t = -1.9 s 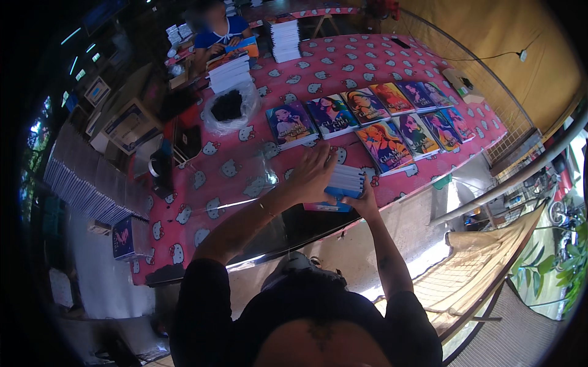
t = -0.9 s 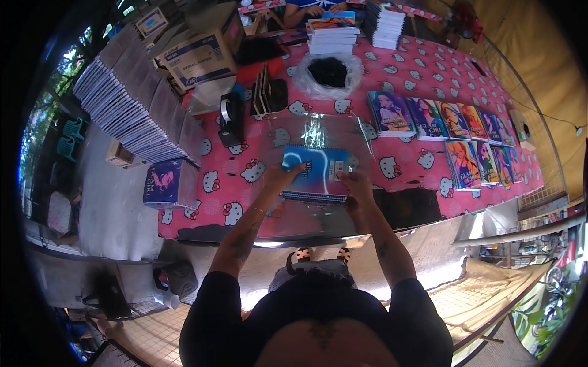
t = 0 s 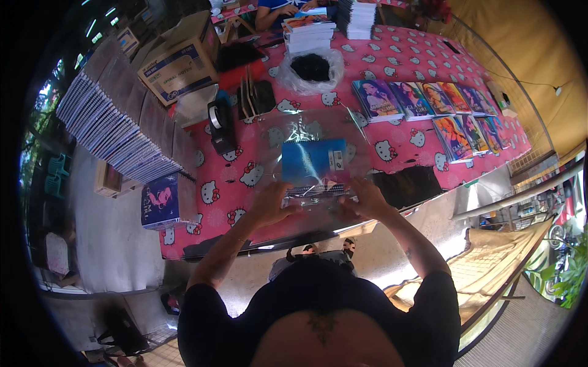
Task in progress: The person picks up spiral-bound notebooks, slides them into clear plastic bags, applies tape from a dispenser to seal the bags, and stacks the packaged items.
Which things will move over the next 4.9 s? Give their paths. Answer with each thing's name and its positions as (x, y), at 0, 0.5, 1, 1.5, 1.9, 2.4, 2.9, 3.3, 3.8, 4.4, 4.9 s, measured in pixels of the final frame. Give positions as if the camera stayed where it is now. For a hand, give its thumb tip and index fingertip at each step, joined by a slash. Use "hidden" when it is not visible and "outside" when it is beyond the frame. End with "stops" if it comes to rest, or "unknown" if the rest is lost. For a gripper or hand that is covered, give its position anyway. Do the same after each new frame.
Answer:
left hand: (291, 198)/(287, 188) (269, 164)/(272, 169) (270, 165)/(273, 168) (293, 130)/(291, 129) (308, 122)/(309, 120) (309, 114)/(308, 112) (307, 121)/(311, 114) (307, 133)/(312, 127) (319, 170)/(319, 163) (317, 175)/(318, 170) (319, 176)/(319, 164)
right hand: (348, 191)/(351, 186) (365, 165)/(363, 160) (362, 156)/(363, 156) (307, 198)/(311, 173) (309, 200)/(309, 176) (307, 197)/(308, 173) (307, 198)/(306, 173) (306, 198)/(305, 172) (305, 195)/(307, 171) (320, 168)/(316, 165) (329, 185)/(325, 162)

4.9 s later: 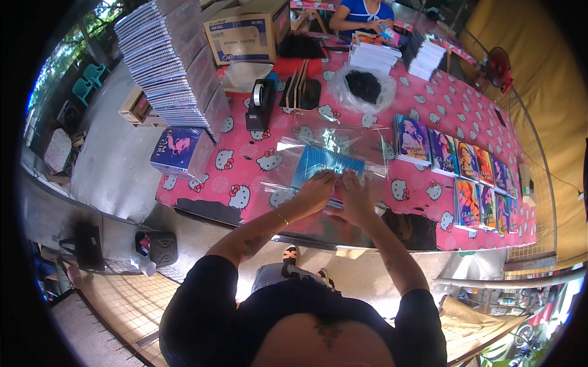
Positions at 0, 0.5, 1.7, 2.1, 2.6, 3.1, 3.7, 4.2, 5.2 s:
stack of spiral notebooks: (329, 172) (329, 177) (325, 176) (324, 172) (323, 161) (306, 160) (315, 162) (325, 165) (317, 167)
clear plastic wrapping sheet: (328, 172) (327, 170) (328, 176) (328, 174) (324, 156) (301, 150) (312, 154) (328, 158) (325, 164)
left hand: (330, 188)/(335, 177) (256, 125)/(250, 120) (327, 191)/(313, 187) (337, 202)/(337, 193) (258, 127)/(252, 119) (253, 111)/(252, 111) (283, 129)/(290, 122) (321, 133)/(323, 129) (311, 155)/(312, 136)
right hand: (336, 200)/(341, 178) (333, 210)/(339, 189) (331, 204)/(337, 188) (342, 146)/(341, 148) (359, 151)/(356, 142) (301, 149)/(301, 126) (295, 153)/(299, 133) (345, 171)/(342, 147) (339, 160)/(330, 130)

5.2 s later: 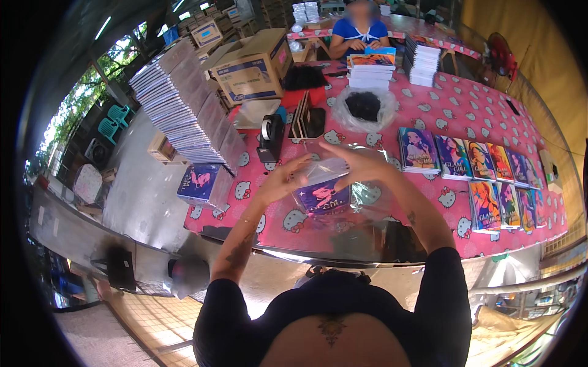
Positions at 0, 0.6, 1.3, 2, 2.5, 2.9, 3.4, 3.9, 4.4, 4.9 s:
stack of spiral notebooks: (322, 188) (325, 185) (332, 185) (327, 186) (333, 189) (329, 187) (313, 183) (309, 184) (311, 186) (326, 188)
clear plastic wrapping sheet: (324, 184) (325, 179) (331, 180) (327, 182) (333, 187) (331, 176) (314, 174) (309, 177) (312, 178) (327, 180)
left hand: (311, 178)/(312, 160) (317, 172)/(313, 158) (267, 146)/(269, 147) (323, 169)/(328, 172) (339, 185)/(329, 157) (298, 184)/(291, 168) (266, 143)/(264, 144) (267, 156)/(268, 153) (287, 151)/(293, 143) (296, 156)/(301, 154)
right hand: (336, 179)/(325, 153) (331, 169)/(327, 154) (337, 165)/(336, 158) (336, 164)/(334, 150) (306, 206)/(290, 199) (341, 192)/(348, 171) (306, 172)/(309, 159) (294, 182)/(298, 162) (326, 182)/(339, 151) (342, 203)/(334, 178)

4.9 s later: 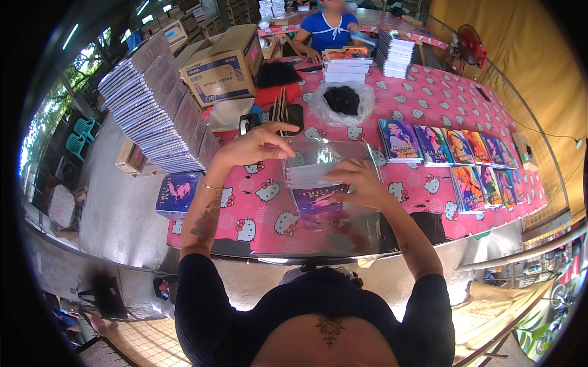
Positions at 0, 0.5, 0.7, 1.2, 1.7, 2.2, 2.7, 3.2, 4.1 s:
stack of spiral notebooks: (319, 189) (317, 191) (321, 190) (317, 189) (318, 190) (318, 190) (315, 187) (320, 187) (299, 194)
clear plastic wrapping sheet: (319, 181) (317, 185) (322, 184) (316, 180) (317, 185) (317, 185) (315, 182) (320, 183) (298, 191)
left hand: (287, 160)/(293, 156) (325, 163)/(326, 139) (321, 171)/(323, 160) (308, 168)/(311, 153) (305, 197)/(308, 177) (309, 177)/(303, 163) (240, 149)/(239, 152) (254, 146)/(250, 145) (285, 210)/(271, 195)
right hand: (336, 202)/(325, 178) (326, 202)/(319, 182) (324, 160)/(324, 147) (312, 147)/(315, 132) (330, 191)/(328, 180) (327, 173)/(324, 157) (325, 170)/(324, 159) (331, 169)/(330, 156) (326, 184)/(323, 157)

